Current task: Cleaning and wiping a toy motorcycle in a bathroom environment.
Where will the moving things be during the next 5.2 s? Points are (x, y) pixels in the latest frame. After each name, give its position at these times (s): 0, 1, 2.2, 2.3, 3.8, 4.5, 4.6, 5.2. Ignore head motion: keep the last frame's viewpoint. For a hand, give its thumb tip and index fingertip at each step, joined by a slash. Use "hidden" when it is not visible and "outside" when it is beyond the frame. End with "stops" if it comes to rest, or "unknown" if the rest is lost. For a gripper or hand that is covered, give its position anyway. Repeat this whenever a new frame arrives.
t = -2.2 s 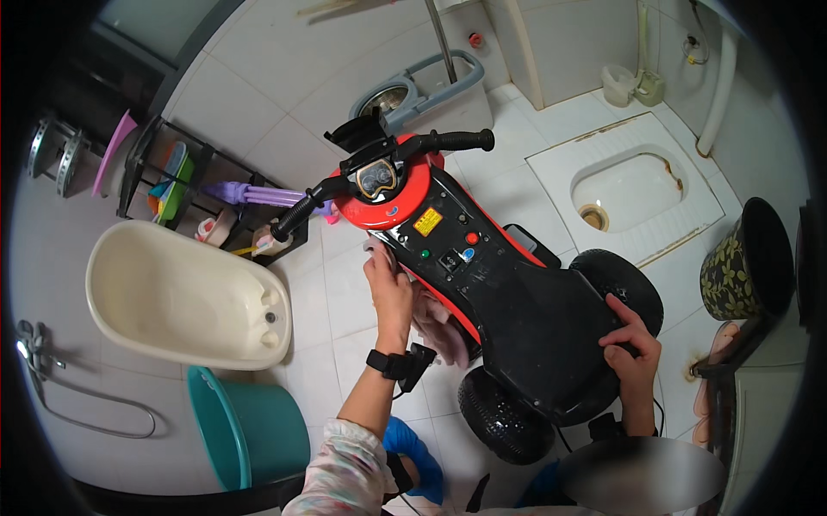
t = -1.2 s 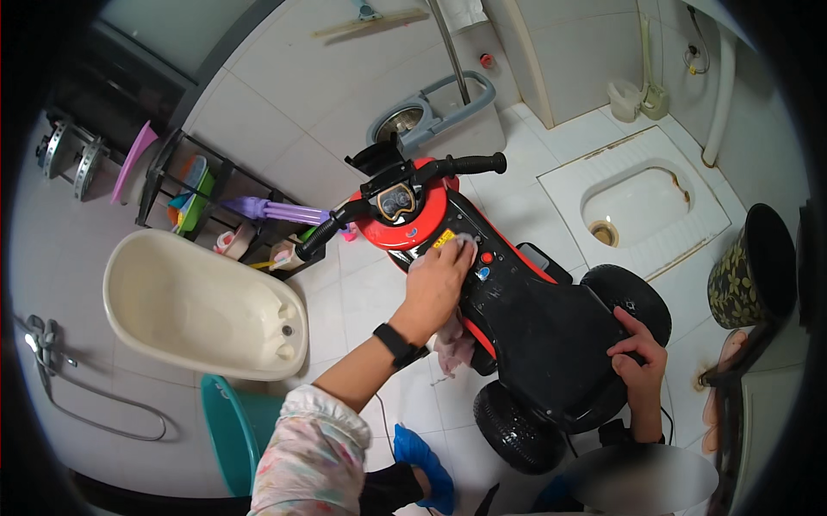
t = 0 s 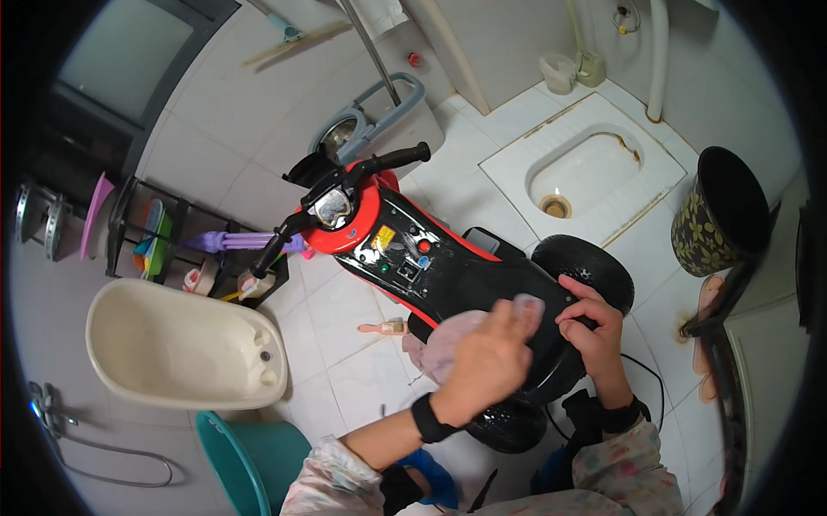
pink cleaning cloth: (455, 339) (498, 353) (460, 370) (462, 372) (441, 368) (421, 371) (456, 383) (383, 341)
red and black toy motorcycle: (447, 275) (447, 275) (451, 284) (453, 286) (436, 275) (430, 294) (448, 290) (454, 280)
left hand: (514, 345)/(527, 305) (571, 374)/(567, 331) (485, 399)/(480, 381) (493, 411)/(489, 392) (477, 381)/(478, 365) (497, 406)/(506, 369) (495, 403)/(497, 380) (330, 319)/(336, 311)
right hand: (564, 327)/(561, 321) (577, 308)/(564, 315) (568, 327)/(583, 295) (571, 329)/(586, 297) (537, 334)/(552, 305) (540, 357)/(553, 336) (565, 350)/(575, 329) (571, 334)/(579, 309)

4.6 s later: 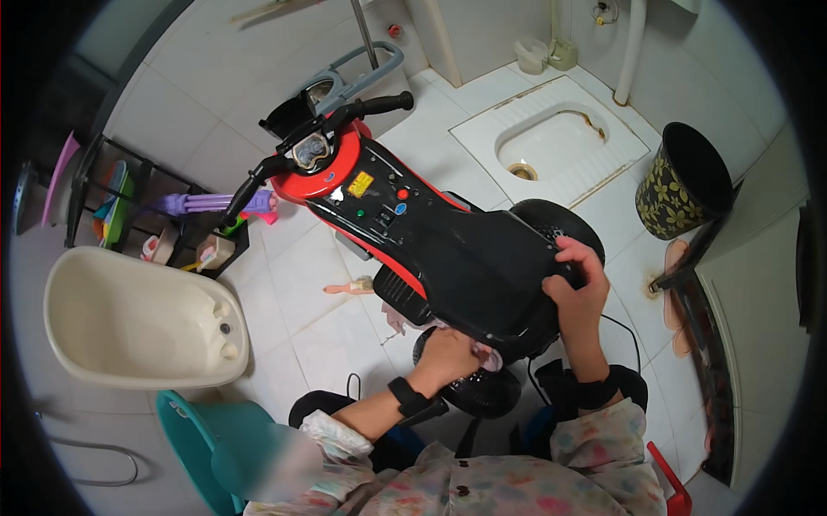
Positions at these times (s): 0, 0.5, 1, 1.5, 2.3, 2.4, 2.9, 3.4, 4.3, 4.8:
pink cleaning cloth: (433, 334) (357, 289) (393, 284) (400, 292) (396, 309) (400, 310) (408, 298) (387, 297) (407, 278) (363, 265)
red and black toy motorcycle: (423, 236) (420, 226) (416, 222) (410, 225) (419, 221) stops
left hand: (476, 352)/(475, 329) (301, 266)/(306, 259) (413, 309)/(415, 294) (455, 326)/(462, 314) (385, 301)/(383, 279) (384, 298)/(379, 267) (408, 278)/(392, 251) (364, 277)/(347, 270) (418, 297)/(406, 270) (364, 253)/(341, 238)
right hand: (551, 279)/(561, 257) (556, 263)/(562, 239) (558, 262)/(562, 238) (546, 257)/(554, 237) (544, 259)/(555, 241) (547, 262)/(557, 243) (563, 267)/(566, 243) (575, 268)/(574, 242) (543, 286)/(533, 251) (529, 338)/(497, 276)

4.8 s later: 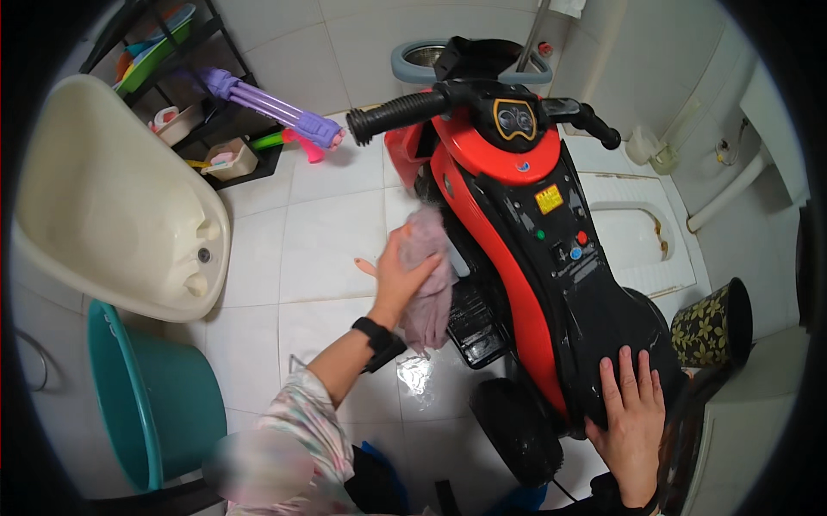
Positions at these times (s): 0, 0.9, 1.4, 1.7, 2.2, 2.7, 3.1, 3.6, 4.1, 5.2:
pink cleaning cloth: (428, 273) (431, 187) (456, 188) (491, 247) (427, 157) (424, 189) (537, 227) (547, 259) (568, 304) (647, 359)
left hand: (437, 261)/(414, 229) (460, 179)/(440, 162) (473, 187)/(461, 169) (513, 265)/(482, 231) (442, 154)/(441, 138) (439, 187)/(414, 155) (552, 253)/(562, 230) (567, 297)/(580, 260) (585, 321)/(601, 286) (541, 314)/(514, 325)
right hand: (594, 427)/(606, 364) (595, 422)/(602, 366) (595, 420)/(598, 368) (595, 415)/(598, 363) (596, 432)/(600, 382) (596, 429)/(597, 379) (586, 447)/(615, 386) (578, 433)/(603, 382) (641, 418)/(645, 426) (666, 384)/(692, 326)

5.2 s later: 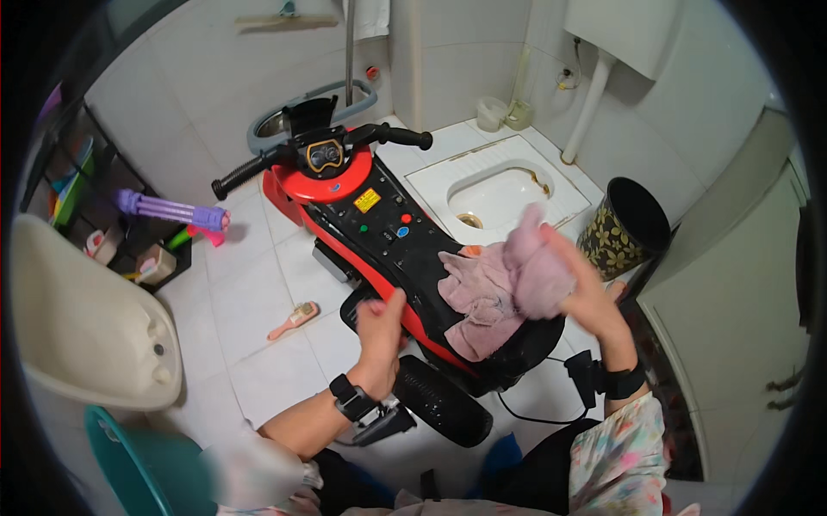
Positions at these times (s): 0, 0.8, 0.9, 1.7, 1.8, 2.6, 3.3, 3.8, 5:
pink cleaning cloth: (507, 284) (422, 266) (438, 299) (406, 299) (376, 276) (359, 269) (392, 271) (369, 247) (367, 325)
red and black toy motorcycle: (408, 263) (397, 255) (396, 264) (378, 272) (379, 272) (375, 265) stops
left hand: (401, 288)/(390, 306) (411, 310)/(419, 313) (398, 327)/(404, 325) (373, 341)/(368, 344) (376, 339)/(371, 343) (435, 345)/(362, 311) (445, 344)/(370, 307) (452, 335)/(372, 302) (393, 344)/(346, 322)
right hand: (543, 296)/(541, 237) (471, 276)/(433, 240) (493, 297)/(450, 274) (443, 297)/(408, 270) (417, 279)/(384, 251) (404, 265)/(360, 245) (452, 297)/(416, 267) (419, 267)/(386, 234) (498, 409)/(447, 366)

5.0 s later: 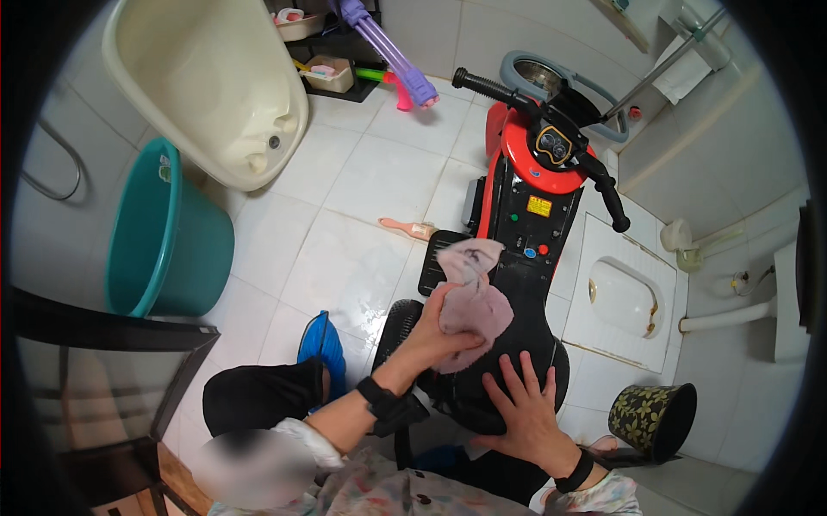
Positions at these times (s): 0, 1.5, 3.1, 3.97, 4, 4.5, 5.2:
pink cleaning cloth: (472, 303) (436, 236) (465, 263) (558, 182) (558, 188) (542, 351) (547, 379)
left hand: (475, 336)/(459, 284) (440, 258)/(434, 223) (461, 270)/(478, 245) (565, 201)/(579, 182) (564, 206)/(578, 187) (552, 362)/(570, 332) (479, 418)/(532, 378)
right hand: (479, 441)/(487, 383) (465, 446)/(482, 393) (445, 412)/(496, 362) (430, 408)/(474, 362) (430, 407)/(474, 361) (519, 379)/(549, 363) (515, 383)/(562, 381)

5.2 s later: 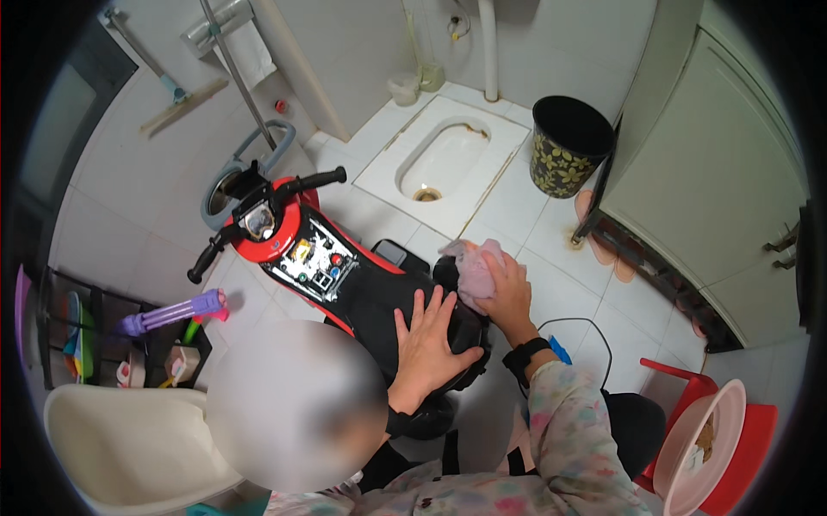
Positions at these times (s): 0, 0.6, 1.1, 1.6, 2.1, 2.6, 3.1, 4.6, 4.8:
pink cleaning cloth: (476, 271) (506, 277) (533, 280) (496, 279) (368, 321) (383, 318) (389, 337) (345, 272) (377, 258)
red and black toy motorcycle: (351, 289) (351, 289) (351, 289) (351, 289) (351, 289) (381, 275) (416, 288) (393, 276) (393, 276)
left hand: (476, 356)/(452, 298) (473, 357)/(451, 304) (515, 339)/(487, 292) (491, 319)/(466, 281) (351, 339)/(369, 324) (400, 340)/(387, 318) (390, 344)/(375, 329) (346, 265)/(328, 250) (397, 283)/(386, 265)
right hand: (471, 303)/(481, 257) (505, 292)/(528, 258) (536, 306)/(557, 280) (502, 305)/(516, 256) (376, 387)/(359, 341) (432, 370)/(424, 325) (456, 363)/(436, 313) (433, 335)/(426, 295) (421, 336)/(426, 310)

